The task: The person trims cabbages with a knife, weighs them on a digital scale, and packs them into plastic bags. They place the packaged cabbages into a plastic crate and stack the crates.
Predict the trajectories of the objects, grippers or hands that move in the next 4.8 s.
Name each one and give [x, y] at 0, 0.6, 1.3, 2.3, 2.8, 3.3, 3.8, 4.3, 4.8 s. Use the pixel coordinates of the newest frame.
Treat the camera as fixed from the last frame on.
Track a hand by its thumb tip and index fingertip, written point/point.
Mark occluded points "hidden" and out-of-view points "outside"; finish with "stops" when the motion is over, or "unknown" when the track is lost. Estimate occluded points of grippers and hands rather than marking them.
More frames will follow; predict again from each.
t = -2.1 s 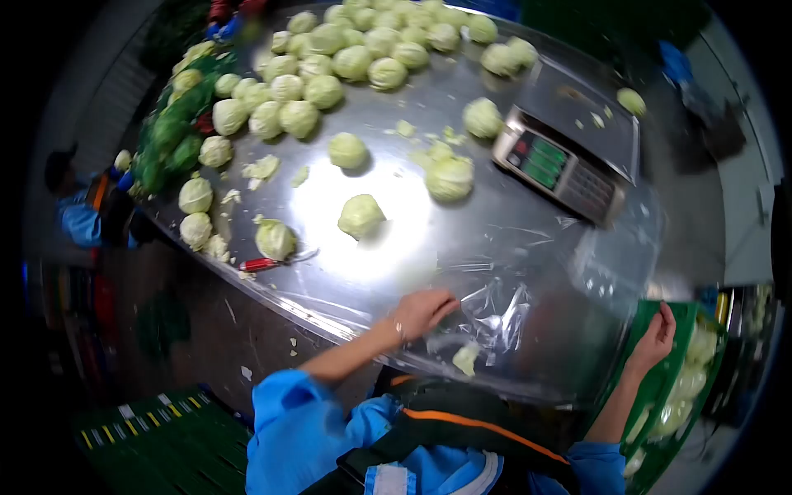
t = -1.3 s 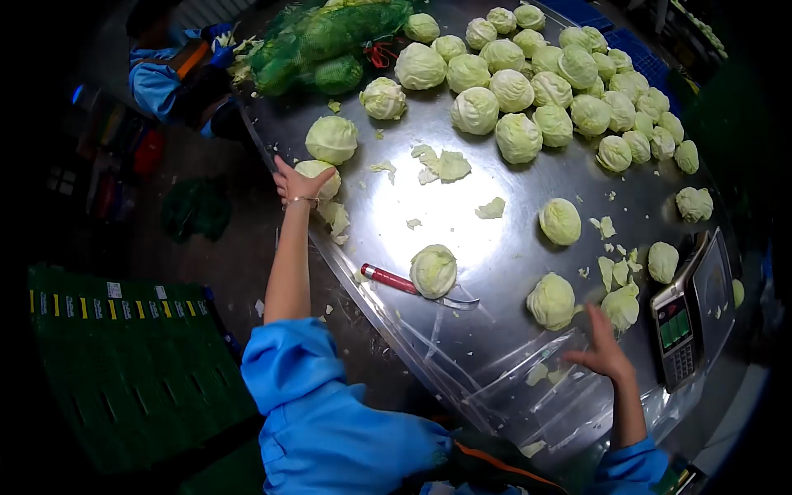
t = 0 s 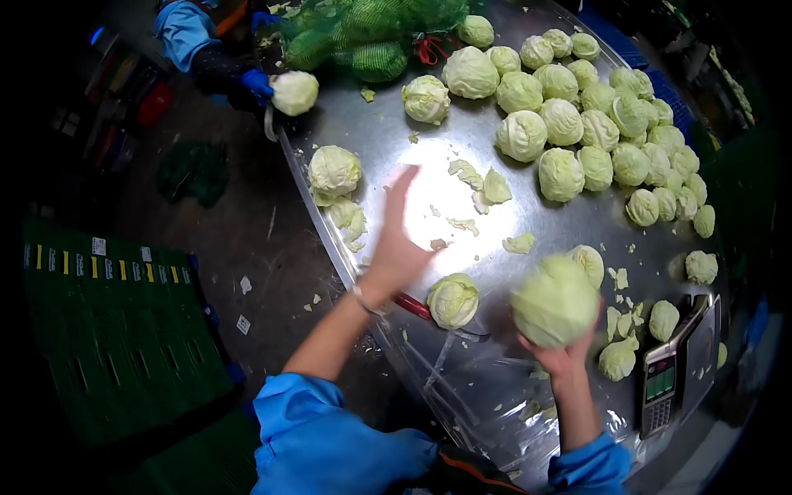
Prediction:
pale green cabbage: [554, 301] [705, 372] stops
pale green cabbage: [334, 171] [398, 174] [636, 472] [504, 477] [356, 443] [459, 405] [479, 389] [479, 417] [479, 378]
red-handled curved knife: [426, 313] [426, 313] [426, 313] [426, 313] [428, 316] [564, 376] [651, 389] [616, 419] [491, 391]
left hand: [443, 240]/[409, 174] [416, 189]/[373, 159] outside/[629, 486] outside/[502, 457] [377, 473]/[319, 419] [457, 425]/[442, 374] [477, 415]/[469, 359] [468, 443]/[472, 373] [481, 392]/[470, 353]
right hand: [602, 298]/[553, 280] [716, 366]/[714, 375] [654, 469]/[657, 420] [561, 471]/[548, 459] [393, 325]/[384, 309] [563, 424]/[585, 399] [623, 455]/[647, 421] [592, 448]/[613, 424] [501, 428]/[506, 406]

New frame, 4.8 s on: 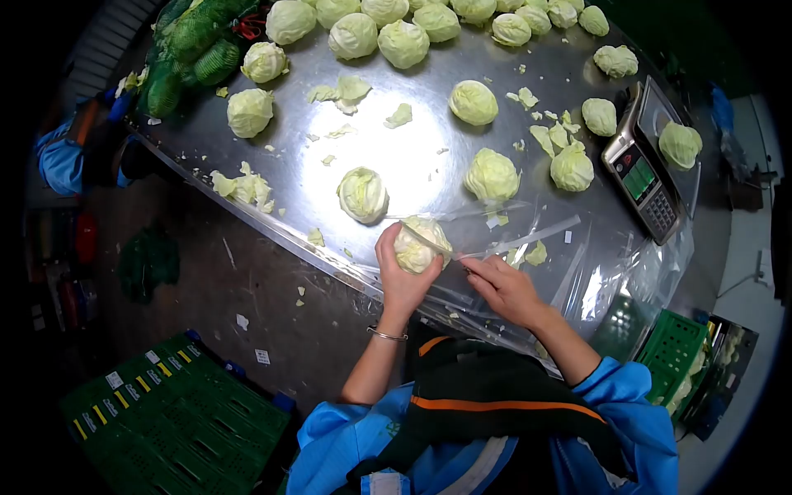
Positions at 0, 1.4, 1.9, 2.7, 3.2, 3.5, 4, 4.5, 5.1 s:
pale green cabbage: [679, 145] [679, 145] [679, 145] [679, 145] [679, 145] [679, 145] [679, 145] [678, 146] [697, 226]
pale green cabbage: [421, 245] [349, 177] [442, 244] [625, 363] [625, 362] [580, 347] [563, 244] stops
red-handled curved knife: [455, 257] [400, 133] stops
clear plastic bag: [526, 260] [526, 260] [526, 260] [578, 260] [580, 294] [574, 294] [566, 270] [553, 267] [553, 267]
left hand: [436, 259]/[398, 227] [269, 190]/[329, 134] [467, 309]/[433, 225] [614, 298]/[617, 284] [592, 340]/[595, 333] [580, 347]/[592, 332] [590, 326]/[624, 294] [626, 298]/[659, 260] [654, 314]/[670, 262]
right hand: [475, 283]/[463, 257] [405, 142]/[388, 105] [574, 228]/[516, 177] [657, 362]/[645, 344] [659, 359]/[646, 345] [624, 344]/[603, 341] [612, 300]/[632, 281] [697, 165]/[705, 172] [731, 261]/[717, 214]

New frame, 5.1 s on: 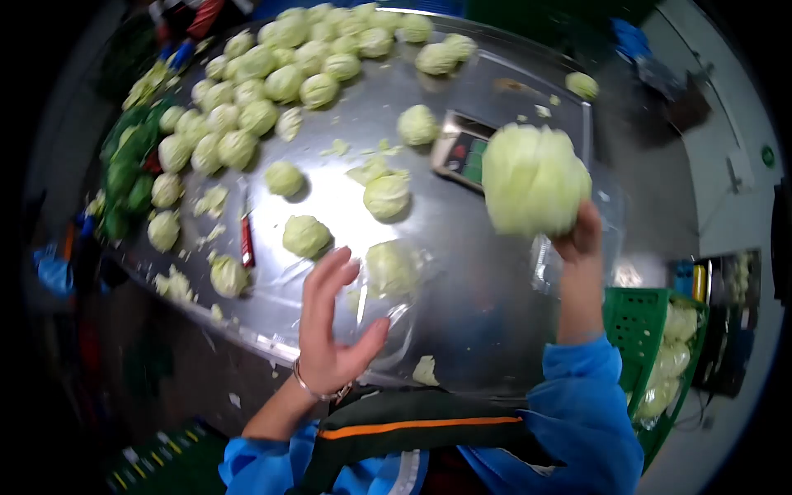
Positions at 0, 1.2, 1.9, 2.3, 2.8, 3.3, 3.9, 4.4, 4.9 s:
pale green cabbage: [533, 181] [236, 271] [247, 290] [252, 295] [194, 299] [235, 316] [209, 310] [194, 304] [198, 313]
red-handled curved knife: [245, 223] [226, 218] [229, 291] [225, 274] [221, 252] [210, 292] [182, 207] [187, 212] [196, 241]
left hand: [388, 330]/[361, 264] [229, 288]/[200, 270] [248, 299]/[211, 285] [255, 304]/[216, 291] [197, 310]/[156, 313] [189, 278]/[193, 278] [167, 336]/[188, 299] [164, 339]/[168, 291] [168, 353]/[153, 281]
right hand: [580, 200]/[542, 148] [232, 258]/[242, 246] [250, 309]/[238, 290] [260, 272]/[260, 252] [207, 248]/[216, 250] [205, 306]/[214, 283] [178, 247]/[187, 217] [176, 240]/[188, 221] [184, 240]/[201, 246]

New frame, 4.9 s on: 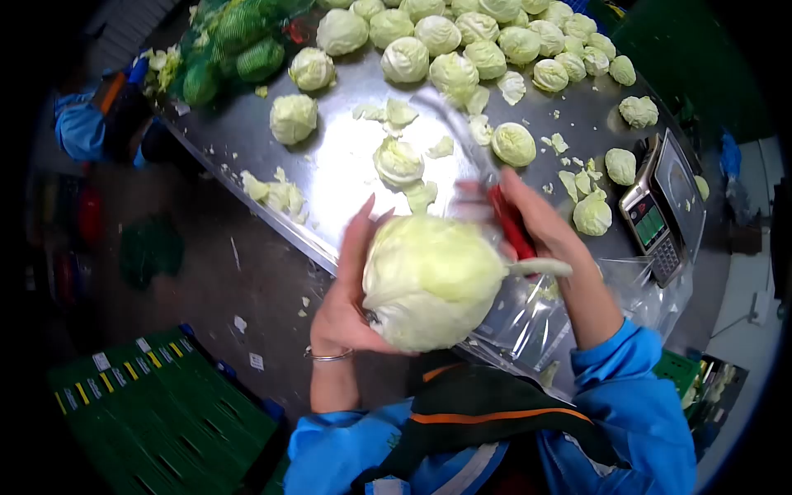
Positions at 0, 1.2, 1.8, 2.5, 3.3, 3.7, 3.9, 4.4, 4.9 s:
pale green cabbage: [431, 281] [433, 248] [415, 255] [443, 273] [441, 247] [401, 254] [390, 252] [391, 256] [395, 267]
red-handled curved knife: [491, 186] [460, 239] [487, 189] [493, 251] [498, 235] [476, 212] [466, 198] [433, 206] [451, 196]
left hand: [410, 355]/[372, 208] [448, 275]/[405, 229] [451, 297]/[367, 250] [371, 209]/[353, 193] [416, 259]/[400, 225] [415, 297]/[366, 217] [408, 299]/[355, 215] [391, 286]/[358, 217] [337, 266]/[382, 233]
right hand: [488, 178]/[473, 190] [471, 250]/[465, 224] [478, 185]/[466, 182] [480, 272]/[466, 246] [470, 277]/[475, 225] [460, 248]/[456, 192] [451, 225]/[451, 186] [434, 238]/[437, 215] [441, 236]/[437, 195]

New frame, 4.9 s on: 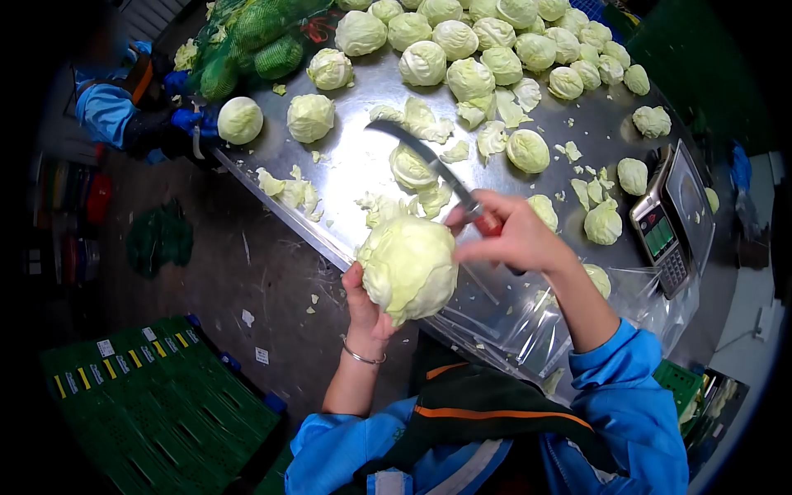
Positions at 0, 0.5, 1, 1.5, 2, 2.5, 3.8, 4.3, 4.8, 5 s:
pale green cabbage: [408, 267] [410, 270] [383, 280] [396, 292] [420, 343] [473, 372] [644, 433] [651, 444] [624, 344] [619, 323]
red-handled curved knife: [465, 200] [452, 240] [491, 183] [460, 226] stops
clear plastic bag: [563, 312] [563, 312] [563, 312] [563, 312] [563, 312] [563, 312] [575, 307] [564, 304] [573, 314] [579, 310]
left hand: [352, 264]/[397, 234] [407, 307]/[383, 225] [323, 294]/[379, 229] [354, 326]/[376, 233] [414, 419]/[373, 290] [446, 409]/[487, 340] [616, 348]/[619, 338] [600, 343]/[602, 332] [611, 358]/[630, 311] [624, 344]/[627, 294]
right hand: [455, 240]/[452, 199] [452, 258]/[453, 228] [481, 196]/[488, 196] [465, 306]/[455, 259] [495, 340]/[497, 319] [550, 452]/[589, 357] [674, 427]/[657, 399] [678, 434]/[667, 410] [644, 357]/[642, 328] [620, 348]/[641, 322]

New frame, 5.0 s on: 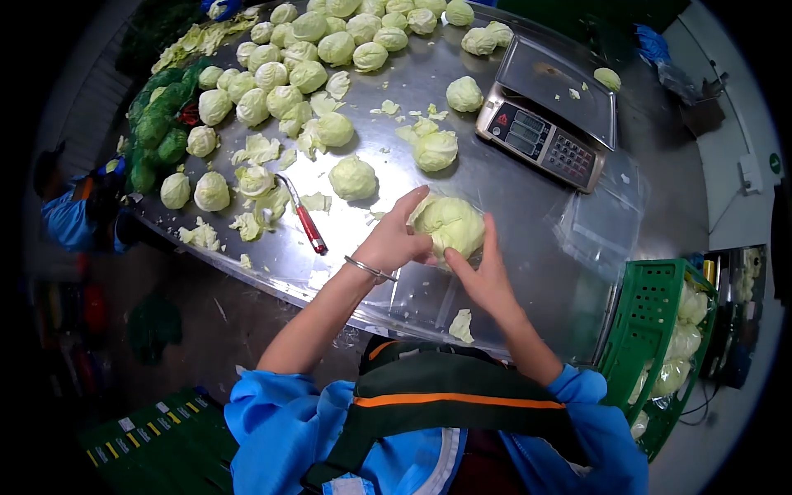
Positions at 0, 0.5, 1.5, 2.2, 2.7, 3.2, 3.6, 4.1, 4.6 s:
pale green cabbage: [450, 228] [444, 223] [575, 261] [612, 274] [571, 213] [517, 271] [502, 268] [528, 280] [609, 279]
pale green cabbage: [429, 209] [433, 192] hidden hidden [542, 195] [516, 224] [504, 222] [542, 243] [555, 247]
clear plastic bag: [443, 241] [450, 220] [568, 276] [595, 266] [558, 211] [509, 262] [496, 256] [518, 269] [563, 272]
left hand: [430, 242]/[423, 191] [417, 219]/[423, 180] [563, 245]/[578, 236] [611, 223]/[634, 213] [535, 187]/[557, 176] [485, 297]/[496, 268] [516, 215]/[487, 194] [517, 288]/[498, 262] [597, 221]/[575, 252]
right hand: [453, 252]/[485, 216] [489, 213]/[485, 217] [621, 300]/[624, 295] [672, 278]/[668, 273] [630, 222]/[626, 217] [566, 306]/[568, 297] [534, 312]/[552, 296] [562, 312]/[548, 303] [645, 288]/[630, 299]

